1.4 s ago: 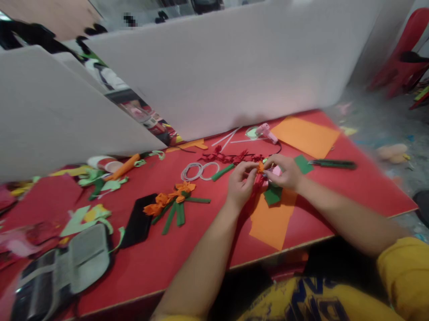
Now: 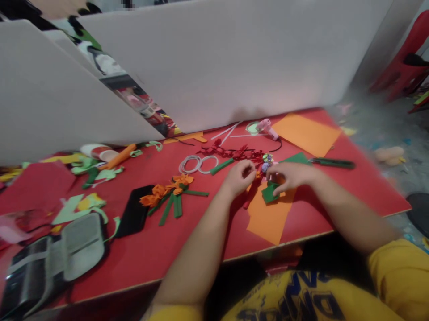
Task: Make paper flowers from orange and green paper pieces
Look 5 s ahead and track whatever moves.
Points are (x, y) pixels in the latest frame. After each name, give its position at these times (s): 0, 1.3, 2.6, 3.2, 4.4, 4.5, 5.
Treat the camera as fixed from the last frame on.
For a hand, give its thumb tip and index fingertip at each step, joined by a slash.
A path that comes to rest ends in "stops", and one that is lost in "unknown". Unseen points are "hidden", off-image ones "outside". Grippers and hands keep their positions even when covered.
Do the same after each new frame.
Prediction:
folded orange paper piece: (258, 173) (261, 170) (266, 175) (269, 173) (265, 169) stops
small green paper square: (269, 193) (281, 161) hidden (275, 166) stops
left hand: (254, 172)/(253, 173) (261, 177)/(258, 172) (264, 177)/(265, 172) (265, 177)/(265, 171) (264, 171)/(262, 170) (264, 171)/(262, 170) (263, 171)/(260, 167)
right hand: (275, 195)/(269, 182) (286, 157)/(278, 150) (271, 179)/(266, 171) (268, 177)/(267, 170) (264, 170)/(263, 167) (264, 170)/(264, 167) (264, 173)/(267, 167)

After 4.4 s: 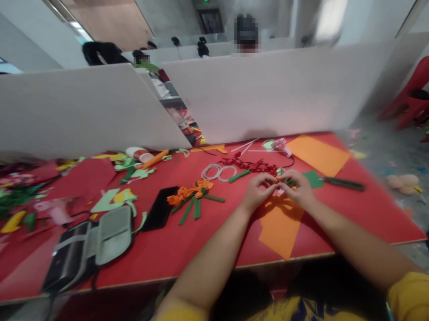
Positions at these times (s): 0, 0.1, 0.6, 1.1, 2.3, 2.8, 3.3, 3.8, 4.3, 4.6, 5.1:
left hand: (279, 184)/(276, 182) (279, 184)/(277, 182) (278, 183)/(275, 179) (275, 182)/(273, 178) (275, 179)/(270, 178) (273, 182)/(273, 181) (275, 182)/(274, 174) (274, 188)/(279, 181) (276, 186)/(276, 185) stops
right hand: (279, 182)/(278, 180) (279, 182)/(279, 180) (279, 186)/(281, 180) (280, 184)/(279, 183) (280, 182)/(279, 175) (283, 182)/(283, 183) (280, 183)/(283, 185) (280, 186)/(282, 186) (279, 187)/(282, 189) (280, 186)/(283, 188) (282, 185)/(284, 184)

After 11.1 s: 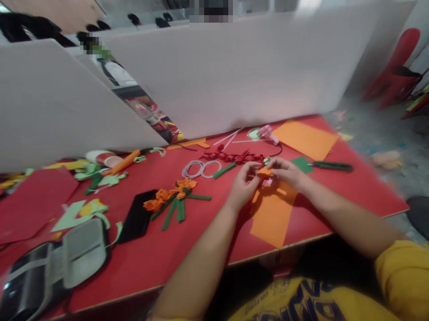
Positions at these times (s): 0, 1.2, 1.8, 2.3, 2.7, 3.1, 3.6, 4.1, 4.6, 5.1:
left hand: (262, 175)/(261, 167) (258, 169)/(256, 175) (260, 169)/(260, 172) (259, 173)/(250, 168) (256, 167)/(250, 166) (267, 177)/(265, 177) (265, 173)/(264, 171) (260, 171)/(247, 158) (258, 171)/(257, 164) (256, 171)/(251, 156)
right hand: (269, 172)/(269, 169) (265, 175)/(271, 171) (265, 185)/(264, 176) (264, 188)/(263, 182) (267, 171)/(268, 168) (269, 166)/(276, 166) (267, 171)/(272, 168) (269, 170)/(276, 159) stops

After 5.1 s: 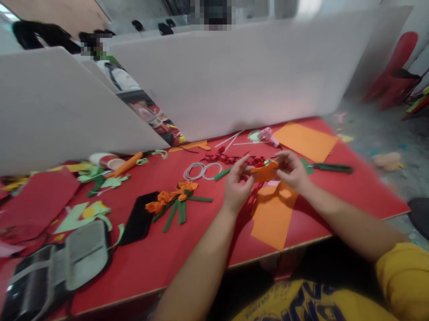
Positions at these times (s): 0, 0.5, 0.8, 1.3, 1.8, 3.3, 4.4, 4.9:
left hand: (256, 173)/(252, 158) (256, 173)/(260, 168) (260, 175)/(259, 169) (259, 175)/(260, 174) (262, 175)/(257, 163) (265, 174)/(263, 173) (263, 174)/(260, 172) (263, 178)/(262, 169)
right hand: (272, 171)/(274, 159) (275, 173)/(272, 177) (275, 176)/(270, 177) (266, 178)/(267, 167) (271, 169)/(274, 159) (267, 173)/(266, 175) stops

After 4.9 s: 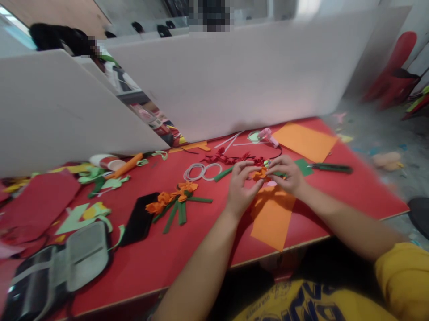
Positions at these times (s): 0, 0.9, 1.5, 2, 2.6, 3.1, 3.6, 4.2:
folded orange paper piece: (260, 175) (266, 183) (271, 193) stops
small green paper square: (281, 172) (279, 171) (277, 170) (277, 169) (268, 175) stops
left hand: (263, 178)/(262, 170) (266, 182)/(264, 179) (266, 190)/(264, 191) (269, 192)/(269, 192) (258, 175)/(258, 171) stops
right hand: (267, 175)/(265, 176) (266, 180)/(267, 179) (283, 168)/(278, 160) (287, 168)/(281, 164) (278, 168)/(274, 167) (274, 171)/(271, 172) (271, 172)/(270, 171) (270, 172)/(269, 172)

